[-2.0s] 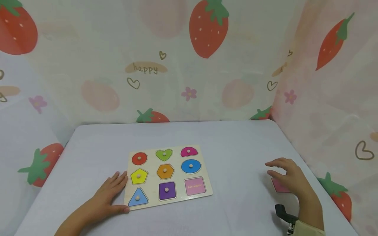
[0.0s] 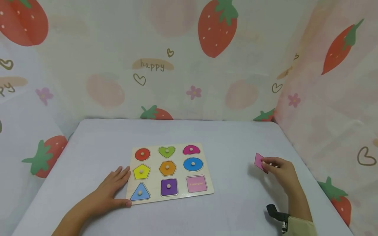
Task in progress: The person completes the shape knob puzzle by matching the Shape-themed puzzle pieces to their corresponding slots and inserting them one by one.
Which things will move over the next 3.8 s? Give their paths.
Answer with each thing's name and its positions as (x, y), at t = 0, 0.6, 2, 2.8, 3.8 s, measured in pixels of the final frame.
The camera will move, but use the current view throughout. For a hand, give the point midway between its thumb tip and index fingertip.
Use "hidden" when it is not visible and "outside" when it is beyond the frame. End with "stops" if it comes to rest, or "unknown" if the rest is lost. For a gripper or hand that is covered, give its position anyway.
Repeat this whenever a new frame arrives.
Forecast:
pink rectangle puzzle piece: (262, 163) (228, 159) (197, 182) stops
right hand: (254, 158) (222, 155) (193, 176) (192, 179) (192, 180)

